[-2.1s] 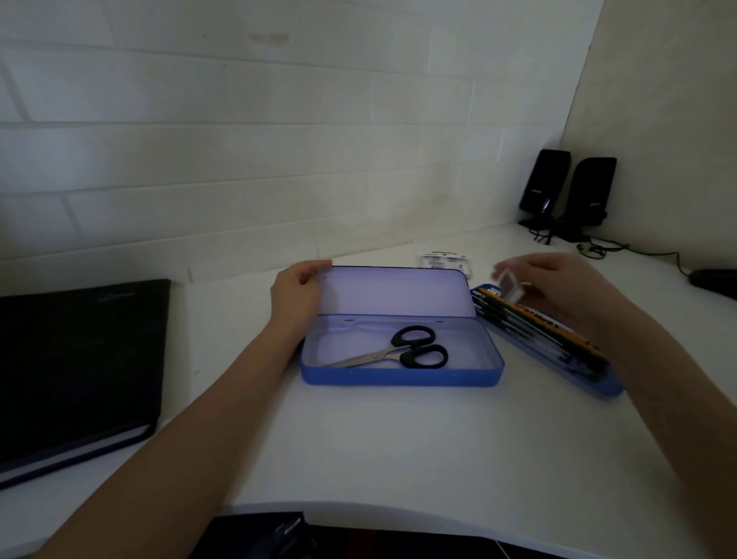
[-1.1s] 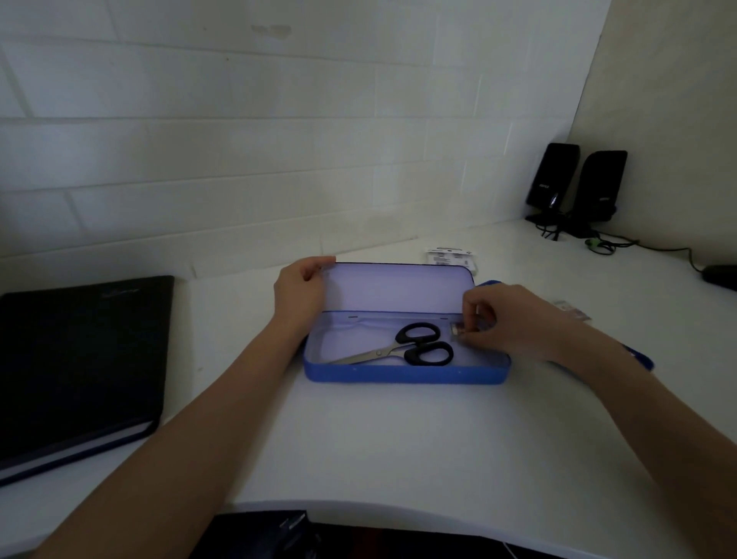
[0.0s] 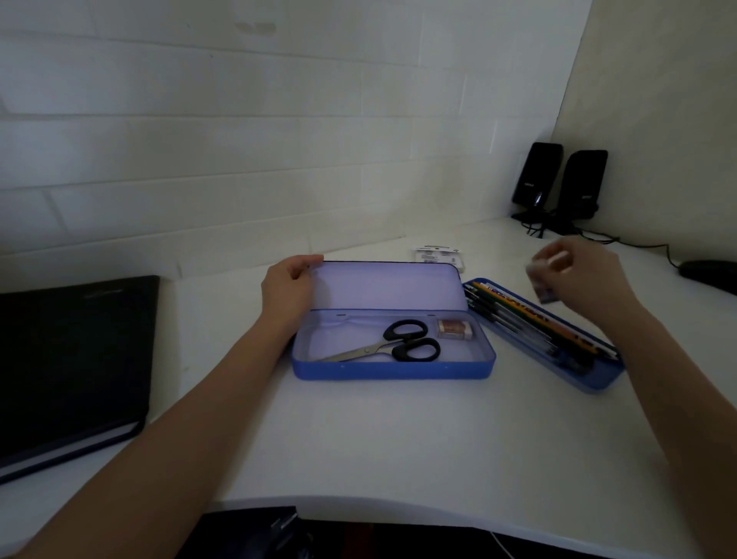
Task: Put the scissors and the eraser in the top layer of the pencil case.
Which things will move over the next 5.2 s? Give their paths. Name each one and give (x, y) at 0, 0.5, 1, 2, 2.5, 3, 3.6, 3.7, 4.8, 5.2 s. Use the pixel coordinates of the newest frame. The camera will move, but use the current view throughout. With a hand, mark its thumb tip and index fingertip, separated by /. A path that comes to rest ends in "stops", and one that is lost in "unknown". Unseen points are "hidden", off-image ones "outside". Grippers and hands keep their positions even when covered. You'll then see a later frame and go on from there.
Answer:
black-handled scissors: (389, 345) (389, 345) (389, 345) (389, 345) (389, 345) (396, 342) (424, 345) (428, 346) (420, 347) (417, 347)
eraser in printed sleeve: (542, 284) (472, 345) stops
white packet with barcode: (439, 256) (439, 256) (439, 256) (439, 256) (437, 235) (446, 271) (432, 298) (430, 295) (347, 337) (350, 338)
left hand: (309, 270)/(320, 257) (310, 272)/(321, 259) (308, 272)/(321, 259) (306, 272)/(322, 259) (307, 272)/(323, 256) (397, 347)/(388, 325) (413, 350)/(412, 344) (418, 352)/(416, 346) (321, 290)/(322, 252) (350, 321)/(335, 257)
right hand: (526, 265)/(533, 263) (450, 333)/(467, 329) (442, 332)/(472, 322) (456, 255)/(440, 239) (418, 243)/(437, 221) (421, 287)/(431, 243) (407, 321)/(411, 273) (407, 317)/(409, 269) (370, 327)/(382, 347) (494, 291)/(510, 269)

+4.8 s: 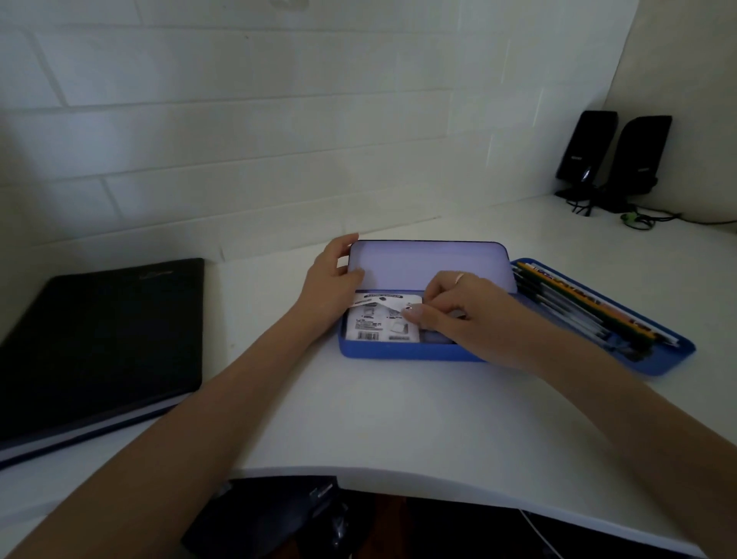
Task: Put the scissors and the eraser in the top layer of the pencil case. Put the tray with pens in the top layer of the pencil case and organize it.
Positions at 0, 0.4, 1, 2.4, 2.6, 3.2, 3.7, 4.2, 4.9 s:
blue tray with pens: (599, 315) (599, 315) (603, 319) (452, 324) (453, 322) (456, 325) (459, 330) (497, 338) (497, 338)
left hand: (356, 271)/(357, 234) (387, 302)/(370, 238) (377, 293)/(370, 252) (377, 276)/(389, 259) (385, 277)/(400, 261) (422, 348)/(416, 281) (406, 361)/(413, 281) (395, 295)/(409, 282) (403, 284)/(408, 297)
right hand: (407, 308)/(418, 328) (537, 272)/(555, 250) (540, 320)/(551, 261) (454, 353)/(423, 289) (452, 352)/(423, 291) (470, 353)/(448, 289) (513, 362)/(490, 298) (550, 323)/(534, 318) (535, 326)/(524, 322)

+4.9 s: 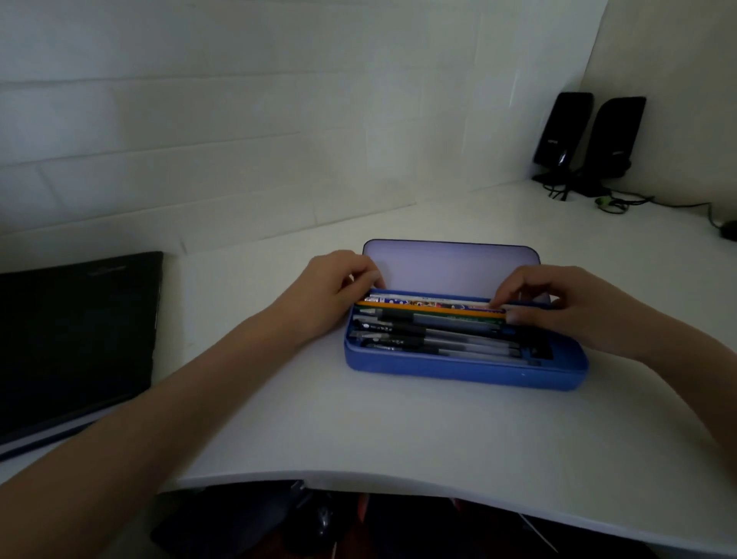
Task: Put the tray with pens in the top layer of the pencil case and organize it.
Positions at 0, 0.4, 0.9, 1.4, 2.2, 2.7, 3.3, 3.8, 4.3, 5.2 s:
dark mechanical pencil: (438, 318) (438, 318) (438, 318) (443, 315) (451, 306) (457, 304) (454, 305) (446, 312) (441, 321) (441, 321)
left hand: (372, 274)/(378, 288) (381, 281)/(388, 280) (375, 300)/(377, 293) (374, 296)/(374, 289) (369, 307)/(377, 301) (375, 298)/(373, 301) (372, 312)/(378, 308) (381, 311)/(391, 300) (374, 303)/(386, 294) (374, 308)/(387, 300)
right hand: (504, 316)/(494, 312) (497, 316)/(499, 307) (514, 344)/(506, 326) (524, 333)/(521, 334) (568, 306)/(544, 296) (545, 300)/(524, 293) (548, 302)/(524, 295) (530, 318)/(493, 299) (533, 341)/(505, 323) (532, 359)/(517, 346)

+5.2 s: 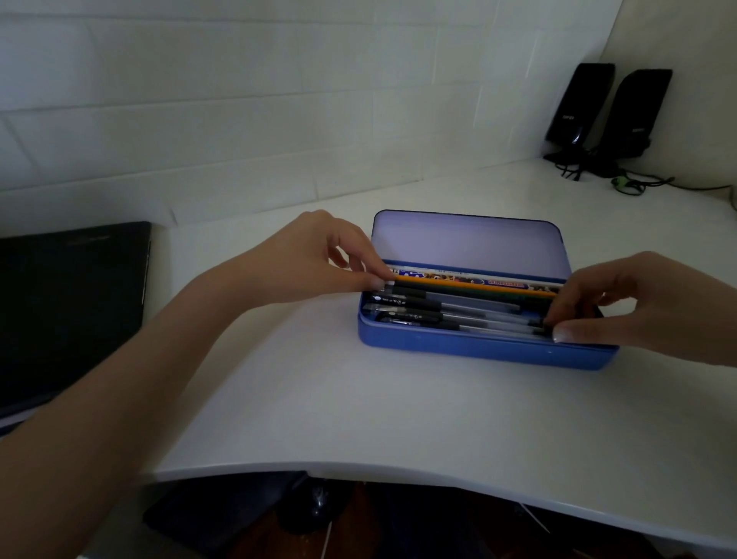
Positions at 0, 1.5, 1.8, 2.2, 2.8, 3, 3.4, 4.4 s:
left hand: (385, 286)/(399, 276) (386, 284)/(397, 275) (384, 284)/(394, 275) (386, 285)/(394, 275) (389, 283)/(397, 274) (388, 288)/(397, 276) (383, 284)/(392, 277) (378, 274)/(356, 267)
right hand: (569, 342)/(543, 329) (532, 309)/(535, 325) (535, 321)/(540, 314) (571, 341)/(517, 303) (570, 352)/(551, 325) (558, 343)/(558, 330) (552, 320)/(557, 319) (530, 319)/(565, 299)

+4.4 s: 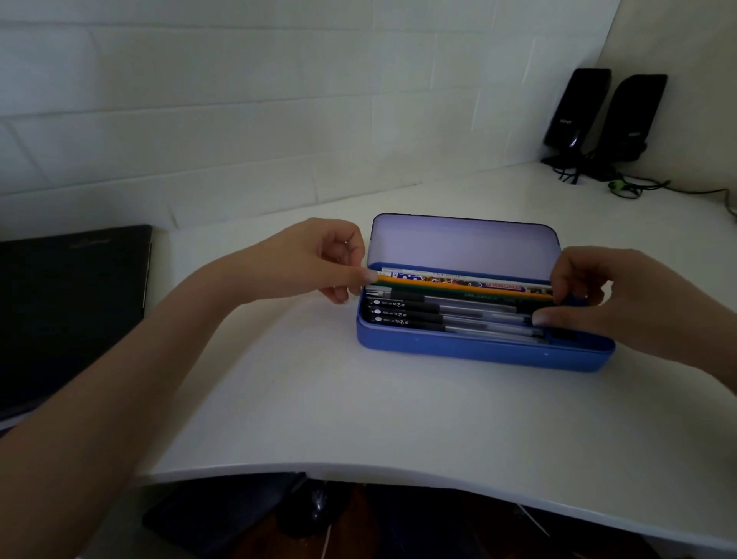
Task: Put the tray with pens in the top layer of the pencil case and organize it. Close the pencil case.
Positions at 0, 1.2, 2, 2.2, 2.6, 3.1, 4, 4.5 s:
blue metal pencil case: (478, 299) (478, 299) (478, 299) (480, 289) (487, 293) (486, 323) (398, 307) (231, 228)
left hand: (376, 277)/(355, 270) (386, 265)/(357, 264) (368, 269)/(378, 254) (367, 274)/(381, 251) (358, 272)/(372, 250) (394, 259)/(404, 266) (394, 329)/(349, 259) (246, 254)/(200, 222)
right hand: (527, 322)/(561, 302) (549, 275)/(577, 276) (556, 246)/(561, 232) (559, 245)/(567, 221) (627, 216)/(580, 233) (545, 261)/(523, 272) (423, 322)/(401, 268) (261, 241)/(241, 207)

